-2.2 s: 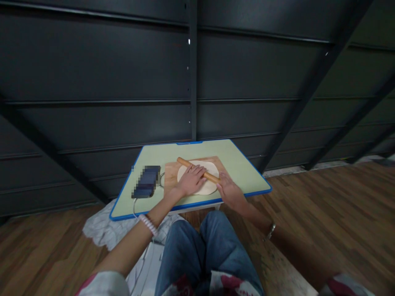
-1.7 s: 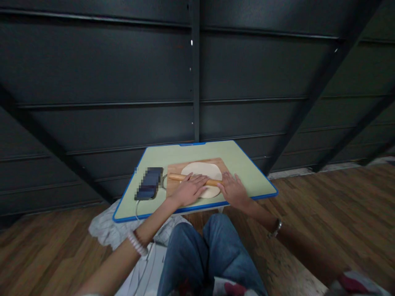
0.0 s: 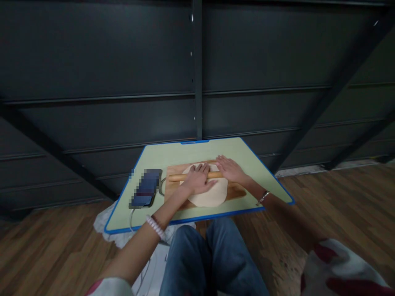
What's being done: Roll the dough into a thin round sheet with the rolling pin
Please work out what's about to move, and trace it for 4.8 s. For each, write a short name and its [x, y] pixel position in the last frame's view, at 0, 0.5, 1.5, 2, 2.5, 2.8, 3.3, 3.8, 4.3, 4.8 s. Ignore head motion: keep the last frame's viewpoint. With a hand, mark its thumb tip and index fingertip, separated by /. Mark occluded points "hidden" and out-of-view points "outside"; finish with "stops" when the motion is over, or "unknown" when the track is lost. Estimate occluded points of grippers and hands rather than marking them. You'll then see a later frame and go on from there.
wooden rolling pin: [201, 176] [202, 188] [259, 191] [268, 198] [260, 196] [231, 200] [210, 193] [202, 180] [202, 171] [202, 166]
flat round dough sheet: [204, 185] [204, 185] [204, 182] [211, 155] [203, 180] stops
left hand: [217, 181]/[211, 166] [218, 214]/[218, 190] [210, 196]/[218, 189] [204, 133]/[207, 139] [186, 172]/[191, 166] [169, 174]/[171, 171] [191, 201]/[192, 186] [193, 182]/[184, 171] [193, 159]/[191, 160] [191, 156]/[190, 159]
right hand: [218, 165]/[217, 159] [224, 191]/[219, 183] [276, 222]/[265, 221] [285, 233]/[271, 229] [281, 233]/[270, 233] [256, 222]/[250, 216] [225, 196]/[221, 190] [212, 178]/[207, 168] [208, 159]/[208, 160] [209, 149]/[212, 153]

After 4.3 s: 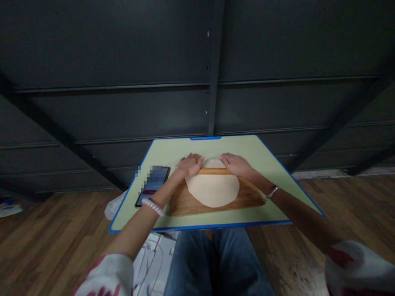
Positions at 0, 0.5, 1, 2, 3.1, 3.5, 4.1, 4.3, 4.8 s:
wooden rolling pin: [213, 171] [213, 166] [213, 177] [216, 195] [207, 166] [208, 170] [212, 185] [212, 184] [223, 174]
left hand: [204, 158]/[201, 159] [201, 154]/[200, 157] [205, 174]/[201, 163] [214, 214]/[206, 192] [200, 154]/[198, 151] [204, 164]/[201, 157] [220, 205]/[213, 181] [219, 215]/[219, 195] [223, 211]/[223, 192]
right hand: [220, 159]/[220, 159] [222, 148]/[224, 151] [225, 169]/[224, 160] [227, 208]/[223, 187] [206, 151]/[207, 149] [207, 161]/[206, 154] [213, 186]/[207, 176] [218, 188]/[208, 180] [230, 179]/[226, 170]

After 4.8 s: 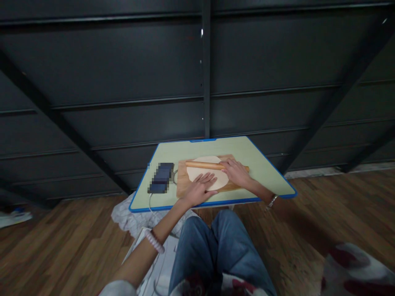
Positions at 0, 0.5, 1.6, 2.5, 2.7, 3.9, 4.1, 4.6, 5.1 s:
wooden rolling pin: [217, 166] [219, 162] [211, 179] [209, 172] [210, 168] [220, 164] [220, 162] [221, 175] [220, 174]
left hand: [217, 193]/[217, 179] [215, 187]/[218, 181] [212, 203]/[218, 191] [211, 206]/[219, 190] [211, 206]/[219, 189] [210, 208]/[220, 189] [210, 208]/[220, 190] [211, 205]/[218, 186] [212, 174]/[208, 163]
right hand: [223, 169]/[220, 163] [225, 165]/[221, 159] [219, 181]/[213, 175] [208, 175]/[205, 169] [208, 171]/[206, 167] [216, 165]/[216, 163] [216, 163]/[216, 162] [220, 178]/[215, 173] [219, 172]/[217, 162]

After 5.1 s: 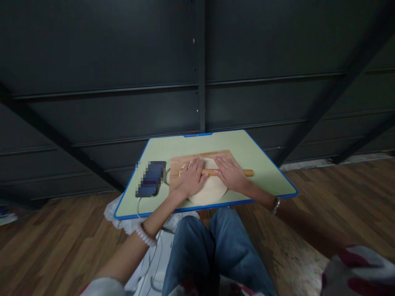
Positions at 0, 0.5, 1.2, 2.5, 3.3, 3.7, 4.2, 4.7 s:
wooden rolling pin: [217, 173] [214, 160] [218, 175] [218, 174] [217, 167] [215, 157] [216, 160] [217, 169]
left hand: [208, 173]/[204, 161] [205, 151]/[202, 146] [212, 186]/[208, 169] [218, 190]/[212, 168] [208, 165]/[203, 157] [205, 147]/[199, 145] [206, 153]/[202, 147] [224, 195]/[218, 180]
right hand: [216, 171]/[214, 159] [214, 147]/[217, 143] [221, 181]/[216, 168] [221, 177]/[217, 166] [216, 161]/[215, 154] [212, 143]/[214, 145] [211, 151]/[212, 147] [217, 173]/[216, 167]

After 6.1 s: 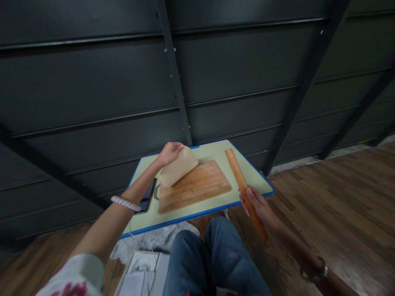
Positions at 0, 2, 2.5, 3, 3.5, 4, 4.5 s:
wooden rolling pin: [244, 189] [228, 169] [221, 179] [211, 185] [193, 191] [190, 183] [190, 171]
flat round dough sheet: [179, 167] [207, 186] [191, 185] stops
left hand: [184, 146]/[185, 151] [193, 187]/[192, 189] [174, 185]/[172, 190] [163, 189]/[160, 183] [188, 199]/[185, 186] [190, 181]/[182, 170] [186, 160]/[185, 164]
right hand: [247, 188]/[243, 197] [223, 173]/[223, 171] [214, 186]/[215, 182] [206, 187]/[202, 181] [193, 195]/[186, 188] [195, 174]/[193, 167] [190, 150]/[194, 154]

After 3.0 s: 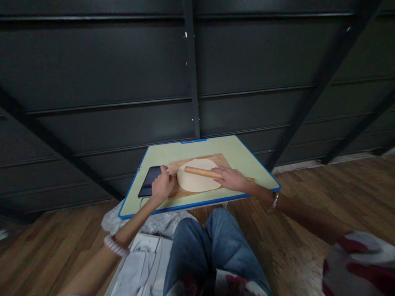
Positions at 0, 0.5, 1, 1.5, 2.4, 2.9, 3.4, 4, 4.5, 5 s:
wooden rolling pin: [220, 176] [201, 180] [198, 173] [198, 162] [199, 175] [199, 175] [195, 163] [194, 160] [195, 162] [195, 165]
left hand: [173, 176]/[169, 171] [197, 187]/[193, 175] [199, 171]/[191, 160] [195, 151]/[193, 155] [191, 174]/[186, 166] [194, 176]/[185, 167] [192, 154]/[190, 157] [192, 154]/[190, 158] [195, 157]/[191, 161] [196, 162]/[193, 157]
right hand: [215, 178]/[211, 172] [202, 185]/[195, 177] [204, 165]/[202, 158] [200, 142]/[202, 146] [205, 173]/[200, 166] [202, 172]/[198, 165] [194, 148]/[197, 153] [193, 151]/[196, 153] [197, 154]/[196, 156] [196, 160]/[196, 158]

